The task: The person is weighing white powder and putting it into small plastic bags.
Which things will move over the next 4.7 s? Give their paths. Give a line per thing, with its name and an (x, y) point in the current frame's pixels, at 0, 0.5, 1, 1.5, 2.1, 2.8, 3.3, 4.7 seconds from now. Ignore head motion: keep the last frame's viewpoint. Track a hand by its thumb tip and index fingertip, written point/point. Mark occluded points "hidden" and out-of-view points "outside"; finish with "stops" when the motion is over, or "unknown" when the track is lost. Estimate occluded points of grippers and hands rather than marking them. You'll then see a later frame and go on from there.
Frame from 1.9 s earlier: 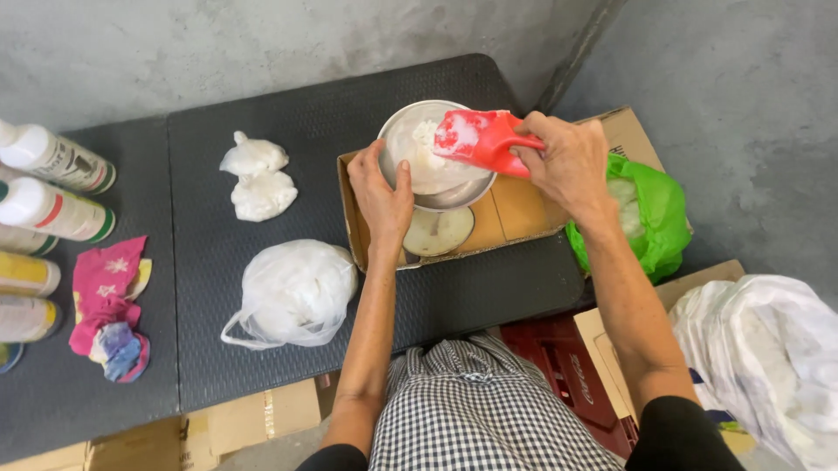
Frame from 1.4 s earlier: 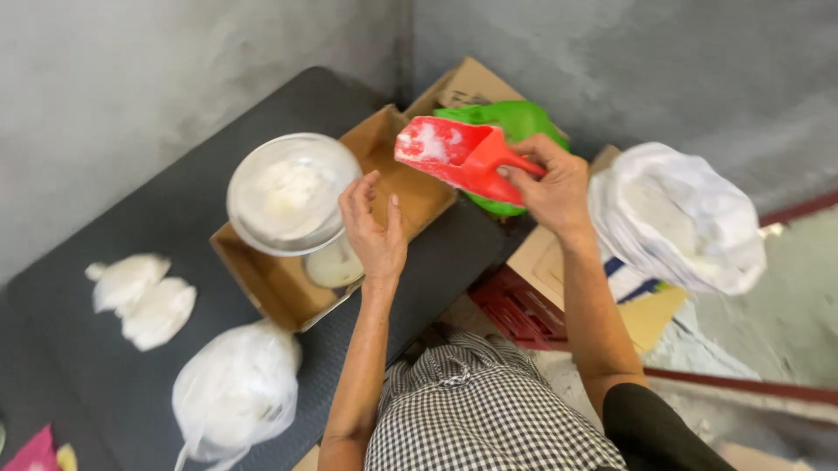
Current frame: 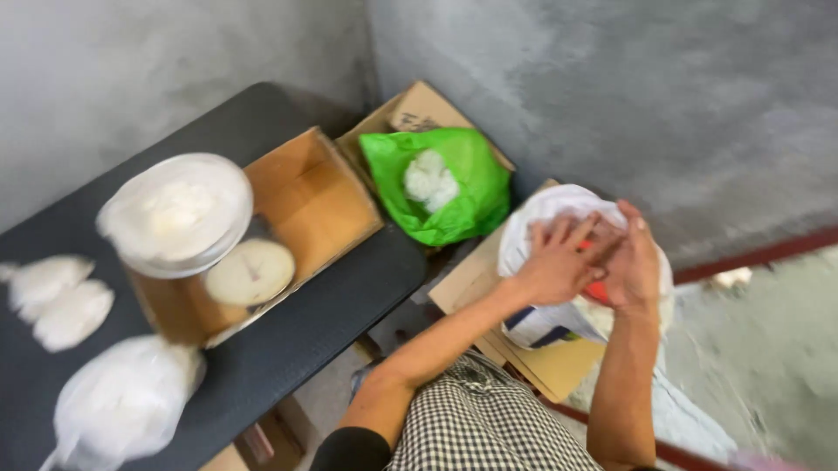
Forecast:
small plastic bag of white powder: (173, 213) (173, 213) (173, 213) (162, 212) (158, 217) (109, 194) (91, 205) (134, 191)
left hand: (599, 272)/(615, 235) (379, 236)/(356, 209) (321, 302)/(283, 258) (94, 232)/(46, 236) (37, 235)/(35, 234) outside outside (133, 241)/(106, 236)
right hand: (631, 225)/(618, 207) (452, 152)/(450, 138) (293, 88)/(278, 78) (170, 192)/(148, 163) (182, 193)/(171, 166) (47, 86)/(44, 68) outside outside

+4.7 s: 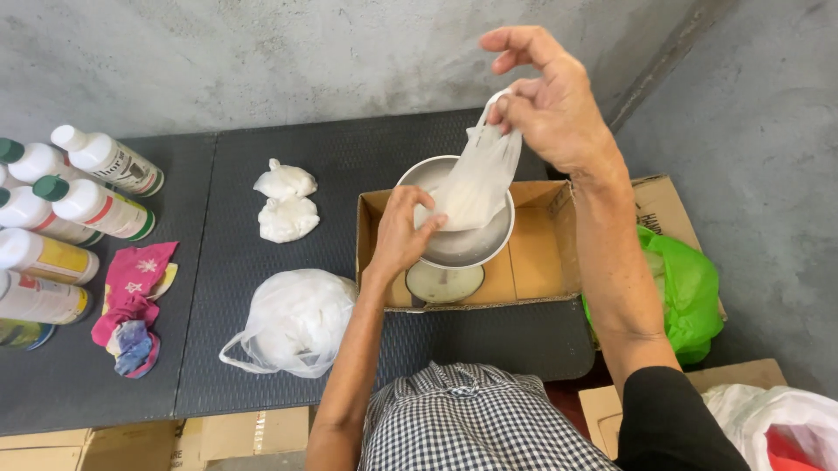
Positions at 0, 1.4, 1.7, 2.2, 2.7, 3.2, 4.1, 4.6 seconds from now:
small plastic bag of white powder: (474, 186) (459, 196) (501, 208) (461, 213) (454, 206) (450, 216) (454, 216) (457, 218)
left hand: (446, 222)/(429, 206) (453, 159)/(453, 152) (493, 172)/(491, 167) (447, 195)/(454, 188) (444, 196)/(449, 198) (451, 208)/(451, 203) (460, 217)/(446, 204) (447, 214)/(445, 212)
right hand: (508, 106)/(490, 47) (506, 250)/(503, 229) (481, 183)/(469, 171) (464, 185)/(459, 173) (450, 214)/(454, 201) (458, 198)/(461, 195) (460, 204)/(465, 201) (466, 206)/(471, 184)

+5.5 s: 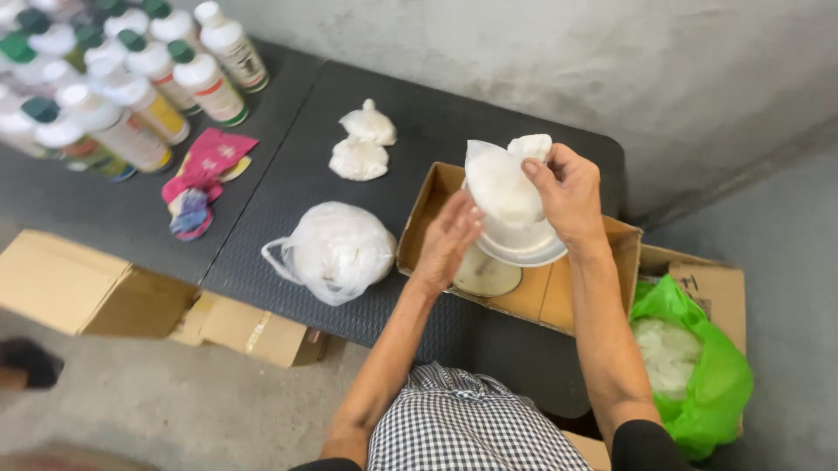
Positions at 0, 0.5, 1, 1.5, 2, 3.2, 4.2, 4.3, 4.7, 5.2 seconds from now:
small plastic bag of white powder: (504, 181) (370, 217) (355, 187) (391, 134) (392, 144) stops
large white plastic bag with handles: (338, 251) (338, 251) (338, 251) (338, 251) (316, 240) (312, 243) (316, 242) (317, 242) (309, 242) (310, 248)
left hand: (463, 217)/(466, 192) (373, 233)/(370, 212) (321, 194)/(320, 188) (318, 163)/(332, 156) (304, 236)/(301, 209) (278, 251)/(275, 232) (290, 252)/(287, 239) (290, 252)/(287, 238) (304, 255)/(291, 232) (295, 240)/(287, 235)
right hand: (526, 161)/(524, 163) (379, 226)/(386, 213) (355, 169)/(359, 173) (390, 125)/(396, 125) (319, 225)/(314, 230) (310, 245)/(311, 226) (310, 265)/(317, 249) (311, 256)/(317, 248) (311, 225)/(315, 223) (323, 209)/(322, 210)

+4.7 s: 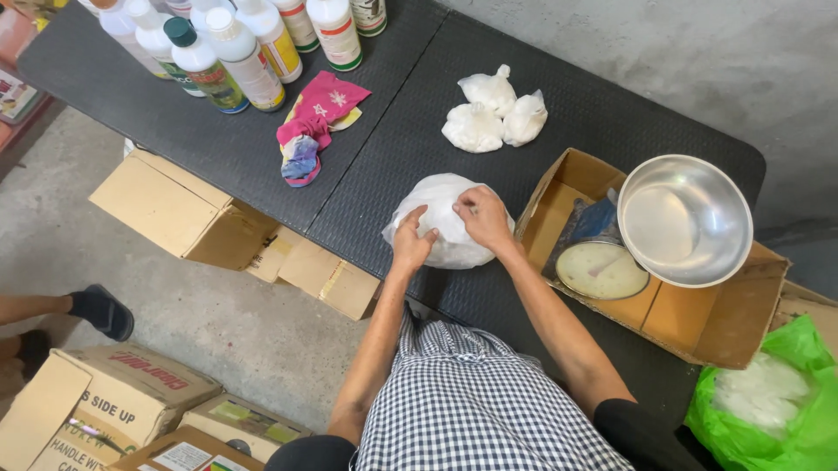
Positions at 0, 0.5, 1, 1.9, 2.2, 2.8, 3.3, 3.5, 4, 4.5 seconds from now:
large white plastic bag with handles: (446, 220) (446, 227) (442, 226) (444, 223) (444, 226) (454, 227) (455, 232) (454, 232) (444, 238) (483, 263)
left hand: (437, 232)/(426, 206) (434, 217)/(423, 209) (400, 202)/(407, 207) (405, 207)/(409, 210) (409, 208)/(411, 216) (425, 220)/(424, 208) (434, 222)/(425, 217) (423, 217)/(417, 212) (425, 216)/(424, 208) (439, 219)/(434, 215)
right hand: (456, 205)/(459, 203) (467, 188)/(466, 190) (460, 248)/(451, 236) (454, 224)/(460, 215) (454, 229)/(457, 220) (512, 192)/(512, 196) (488, 200)/(494, 197) (485, 195)/(492, 202) (475, 214)/(472, 211) (457, 239)/(456, 238)

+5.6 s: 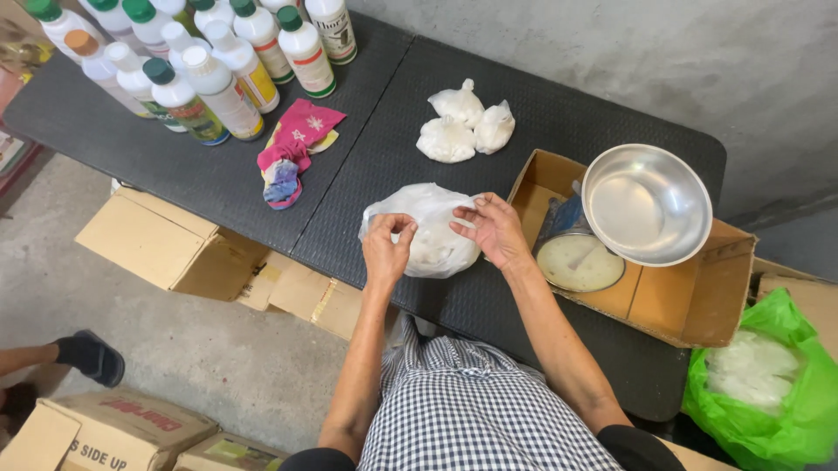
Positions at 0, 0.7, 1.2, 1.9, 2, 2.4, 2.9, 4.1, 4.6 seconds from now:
small empty translucent plastic bag: (427, 217) (438, 215) (432, 212) (440, 220) (443, 222) (431, 222) (433, 225) (432, 224) (436, 212)
left hand: (413, 227)/(407, 219) (410, 199)/(408, 197) (379, 184)/(388, 195) (411, 210)/(418, 215) (410, 201)/(420, 203) (388, 188)/(400, 175) (396, 204)/(403, 205) (404, 212)/(403, 207) (389, 187)/(398, 181)
right hand: (478, 201)/(477, 203) (492, 204)/(491, 201) (481, 223)/(475, 218) (490, 207)/(489, 196) (480, 212)/(476, 204) (466, 219)/(467, 228) (468, 203)/(464, 213) (475, 202)/(470, 207) (486, 217)/(489, 200)

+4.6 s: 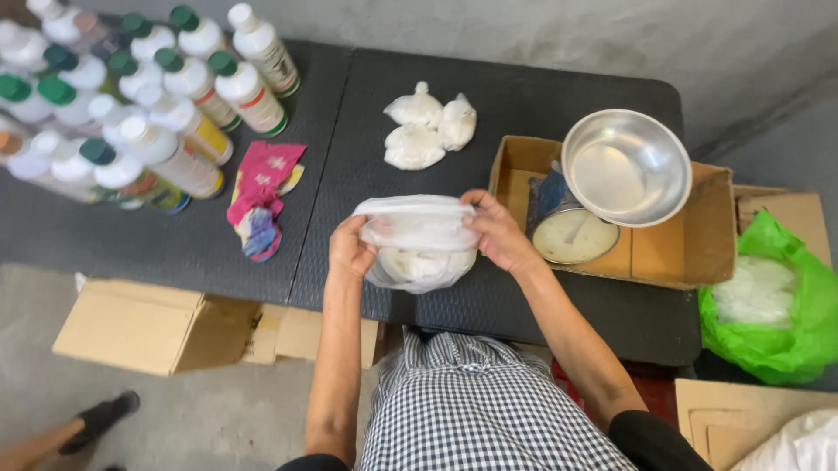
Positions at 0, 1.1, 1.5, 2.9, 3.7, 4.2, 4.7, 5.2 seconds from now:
small empty translucent plastic bag: (416, 225) (575, 170) (568, 179) (548, 152) stops
left hand: (363, 215)/(371, 207) (602, 195)/(603, 150) (606, 193)/(608, 163) (733, 192)/(755, 149) outside outside outside outside
right hand: (466, 220)/(464, 202) (685, 192)/(668, 147) (673, 186)/(648, 161) (813, 318)/outside outside outside outside outside

